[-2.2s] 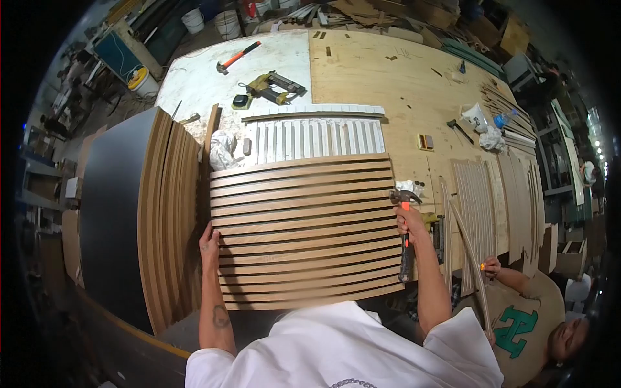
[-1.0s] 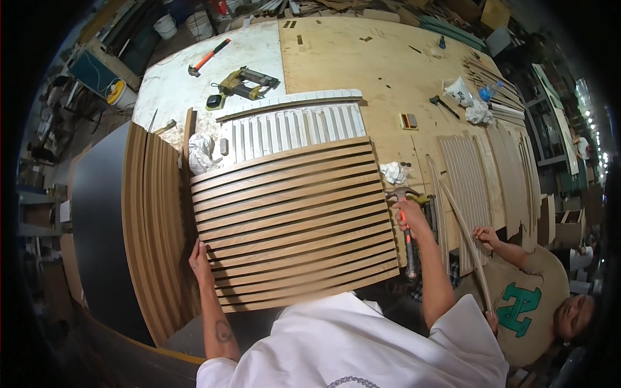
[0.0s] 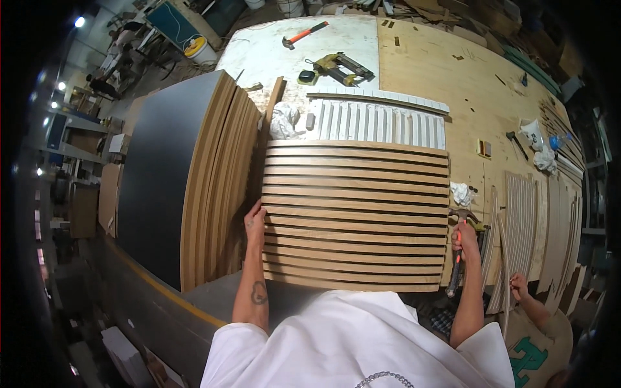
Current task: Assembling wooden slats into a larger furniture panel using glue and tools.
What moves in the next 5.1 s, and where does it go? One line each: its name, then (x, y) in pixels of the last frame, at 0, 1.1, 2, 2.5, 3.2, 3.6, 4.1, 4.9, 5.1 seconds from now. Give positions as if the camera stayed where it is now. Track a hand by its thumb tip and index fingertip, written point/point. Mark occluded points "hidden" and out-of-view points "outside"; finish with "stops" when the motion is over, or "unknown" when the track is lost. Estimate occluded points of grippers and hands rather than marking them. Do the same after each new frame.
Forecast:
claw hammer with orange and black handle: (459, 248) (375, 206) (388, 238) (394, 235) (393, 235) (393, 239) (396, 239) (385, 236) (385, 238)
left hand: (264, 208)/(262, 201) (194, 237)/(188, 234) (191, 250)/(186, 248) (192, 244)/(188, 242) (195, 233)/(192, 230) (194, 241)/(189, 237) (190, 241)/(187, 236) (187, 237)/(184, 232) (187, 236)/(184, 232)
right hand: (461, 219)/(457, 230) (365, 207)/(370, 193) (386, 228)/(380, 235) (391, 226)/(387, 235) (388, 226)/(390, 237) (389, 228)/(388, 241) (392, 228)/(391, 239) (377, 228)/(379, 237) (377, 228)/(377, 234)

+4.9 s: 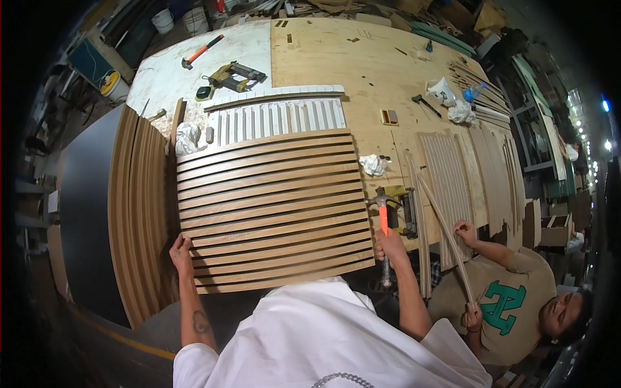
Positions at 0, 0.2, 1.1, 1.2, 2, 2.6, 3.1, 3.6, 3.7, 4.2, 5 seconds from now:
claw hammer with orange and black handle: (385, 237) (385, 238) (371, 225) (370, 225) (387, 237) (370, 224) (370, 223) (400, 236) (389, 239) stops
left hand: (187, 237)/(184, 232) (187, 236)/(184, 232) (181, 246)/(178, 244) (180, 247)/(177, 245) (180, 249)/(177, 248) (181, 248)/(178, 247) (179, 250)/(177, 248) (183, 240)/(180, 236) (183, 241)/(179, 237) (183, 249)/(182, 245) (182, 252)/(179, 251)
right hand: (377, 228)/(379, 238) (377, 228)/(376, 234) (361, 224)/(363, 212) (362, 222)/(362, 212) (380, 228)/(379, 239) (361, 219)/(363, 209) (362, 217)/(362, 209) (398, 226)/(393, 231) (385, 229)/(382, 238) (381, 233)/(380, 245) (390, 231)/(387, 243)

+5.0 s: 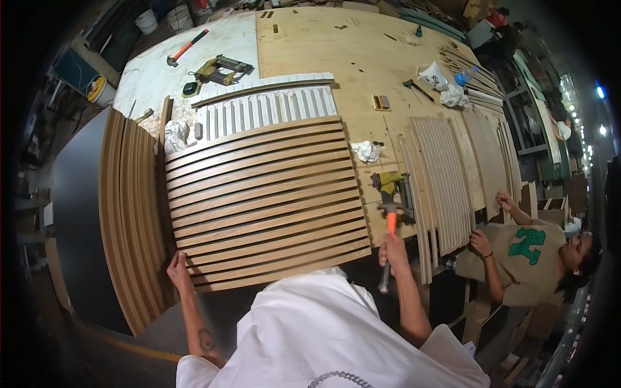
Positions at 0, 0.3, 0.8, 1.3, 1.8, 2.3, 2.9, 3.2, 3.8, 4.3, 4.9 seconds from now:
claw hammer with orange and black handle: (390, 243) (388, 248) (395, 250) (384, 251) (370, 235) (398, 235) (435, 243) (382, 214) (401, 264) (382, 243) (417, 247)
left hand: (182, 251)/(179, 250) (183, 260)/(180, 259) (183, 264)/(181, 264) (183, 261)/(180, 259) (185, 256)/(180, 251) (203, 234)/(199, 227) (308, 209)/(307, 199) (333, 210)/(326, 204) (263, 216)/(257, 205) (174, 251)/(169, 249) (212, 234)/(209, 227)
right hand: (389, 231)/(387, 243) (385, 237)/(383, 250) (395, 238)/(390, 251) (378, 241)/(379, 252) (361, 230)/(365, 220) (389, 230)/(394, 220) (429, 238)/(428, 233) (364, 208)/(367, 200) (396, 248)/(394, 251) (376, 224)/(375, 227) (412, 227)/(410, 231)

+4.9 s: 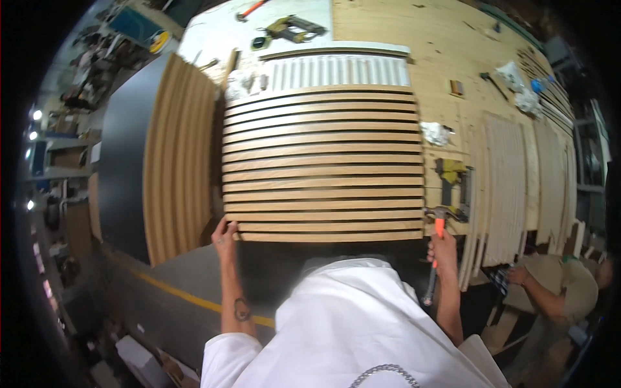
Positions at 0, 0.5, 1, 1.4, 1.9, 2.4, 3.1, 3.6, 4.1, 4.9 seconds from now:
claw hammer with orange and black handle: (437, 251) (439, 252) (437, 262) (439, 265) (433, 263) (438, 273) (432, 248) (437, 241) (294, 213) (225, 218)
left hand: (234, 223)/(230, 216) (228, 223)/(226, 217) (227, 227)/(224, 225) (228, 228)/(227, 226) (226, 231)/(228, 233) (229, 234)/(229, 235) (236, 237)/(234, 233) (235, 237)/(234, 234) (256, 238)/(247, 236) (284, 226)/(277, 222)
right hand: (433, 231)/(431, 234) (439, 232)/(436, 238) (435, 240)/(433, 246) (436, 243)/(433, 249) (433, 243)/(430, 250) (437, 253)/(434, 260) (424, 240)/(425, 233) (428, 235)/(427, 232) (283, 221)/(292, 214) (226, 232)/(229, 225)

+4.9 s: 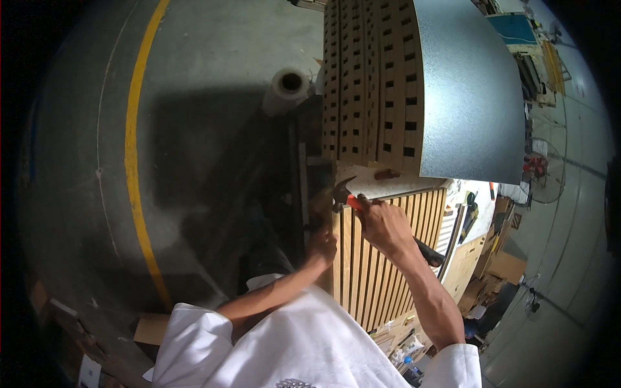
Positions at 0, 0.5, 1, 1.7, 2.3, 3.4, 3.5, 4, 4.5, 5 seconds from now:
claw hammer with orange and black handle: (385, 222) (384, 225) (385, 248) (350, 296) (355, 301) (336, 335) (337, 334) (332, 332) (309, 351) (340, 334)
left hand: (333, 238)/(329, 220) (334, 238)/(331, 227) (348, 252)/(329, 229) (337, 308)/(338, 292) (336, 300)/(336, 284) (333, 288)/(340, 282) (331, 286)/(341, 281) (332, 287)/(342, 281) (327, 298)/(335, 295) (329, 275)/(339, 272)
right hand: (364, 213)/(363, 206) (362, 218)/(365, 209) (374, 245)/(376, 224) (332, 294)/(333, 272) (339, 298)/(342, 279) (326, 329)/(326, 327) (329, 325)/(330, 325) (326, 324)/(327, 324) (310, 337)/(311, 335) (350, 319)/(348, 320)

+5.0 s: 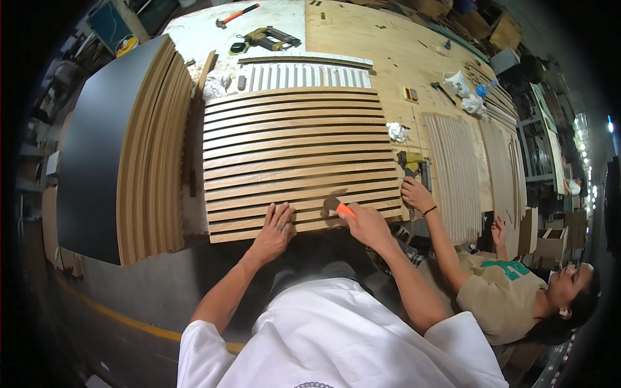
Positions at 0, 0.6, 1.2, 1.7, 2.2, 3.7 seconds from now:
claw hammer with orange and black handle: (367, 227) (358, 234) (355, 231) (354, 235) (375, 270) (414, 258)
left hand: (291, 233)/(288, 223) (292, 234)/(289, 224) (289, 233)/(286, 225) (283, 236)/(282, 224) (341, 227)/(345, 216) (268, 241)/(270, 229)
right hand: (344, 216)/(352, 213) (331, 229)/(341, 225) (329, 227)/(339, 224) (325, 224)/(335, 222) (359, 250)/(365, 251) (395, 240)/(401, 241)

